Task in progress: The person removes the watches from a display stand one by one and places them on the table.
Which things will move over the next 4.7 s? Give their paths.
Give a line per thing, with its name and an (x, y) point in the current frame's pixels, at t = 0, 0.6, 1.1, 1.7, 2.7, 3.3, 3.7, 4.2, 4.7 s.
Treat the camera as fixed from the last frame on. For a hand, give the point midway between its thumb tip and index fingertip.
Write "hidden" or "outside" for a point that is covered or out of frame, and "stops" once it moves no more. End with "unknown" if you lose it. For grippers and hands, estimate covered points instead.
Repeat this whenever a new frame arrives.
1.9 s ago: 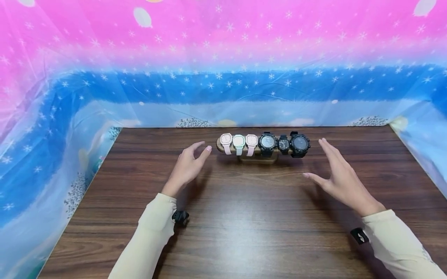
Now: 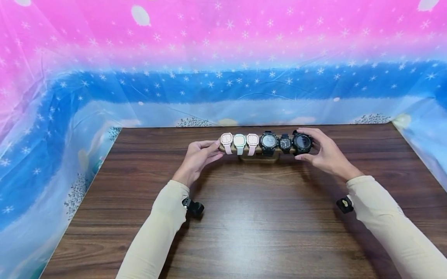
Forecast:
large black watch with dark face: (302, 143) (307, 143) (316, 144) (324, 150) (303, 172) (273, 184) (255, 186) (244, 186) (236, 185)
right hand: (288, 144) (294, 145) (302, 145) (311, 150) (292, 171) (264, 182) (248, 185) (238, 184) (232, 183)

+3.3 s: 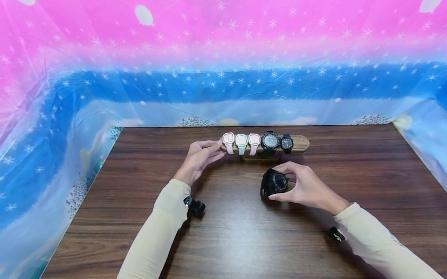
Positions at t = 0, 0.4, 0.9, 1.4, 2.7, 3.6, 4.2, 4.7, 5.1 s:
large black watch with dark face: (275, 184) (257, 185) (246, 186) (237, 184) (233, 184) stops
right hand: (265, 182) (249, 185) (239, 184) (233, 183) (238, 175) (282, 143) (278, 143) (278, 143) (284, 144)

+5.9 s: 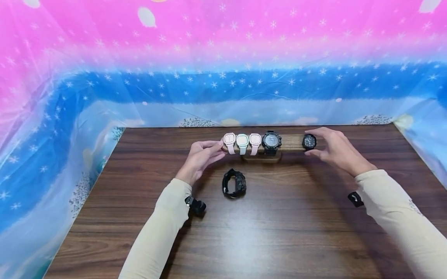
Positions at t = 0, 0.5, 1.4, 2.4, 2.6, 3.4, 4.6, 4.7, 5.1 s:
small black watch with thin strap: (309, 142) (318, 143) (317, 157) (286, 173) (279, 175) (264, 181) (260, 184) stops
right hand: (298, 143) (307, 144) (306, 157) (276, 171) (270, 173) (258, 178) (259, 180) (259, 180) (268, 170)

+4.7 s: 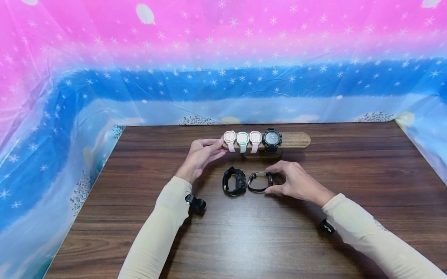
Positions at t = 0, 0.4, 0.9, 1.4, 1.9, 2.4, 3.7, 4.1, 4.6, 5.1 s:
large black watch with grey face: (272, 139) (272, 139) (272, 139) (272, 139) (272, 139) (277, 140) (308, 139) (315, 140) (325, 146) (322, 157)
right hand: (260, 178) (268, 168) (278, 147) (266, 140) (262, 141) (266, 140) (296, 140) (303, 141) (312, 146) (310, 155)

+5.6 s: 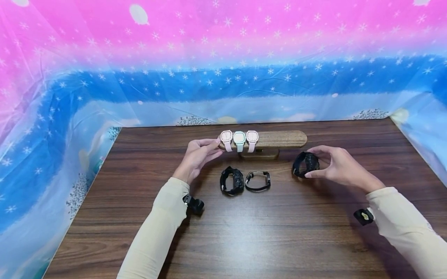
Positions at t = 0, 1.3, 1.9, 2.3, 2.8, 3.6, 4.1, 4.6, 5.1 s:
large black watch with grey face: (306, 165) (285, 176) stops
right hand: (298, 163) (281, 173) (281, 173) (285, 169) (297, 152) (294, 136) stops

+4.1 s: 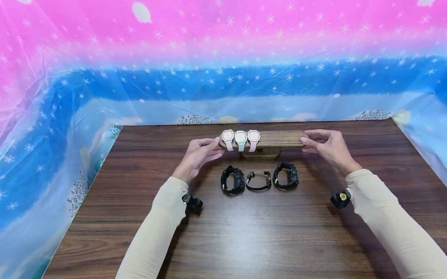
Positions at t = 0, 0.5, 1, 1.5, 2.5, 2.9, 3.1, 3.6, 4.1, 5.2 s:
pale pink watch: (228, 137) (228, 137) (228, 137) (228, 137) (226, 137) (218, 138) (214, 139) (206, 143) (210, 152) (270, 183)
left hand: (216, 140) (213, 136) (224, 136) (228, 139) (227, 139) (219, 140) (215, 140) (207, 144) (211, 154) (266, 185)

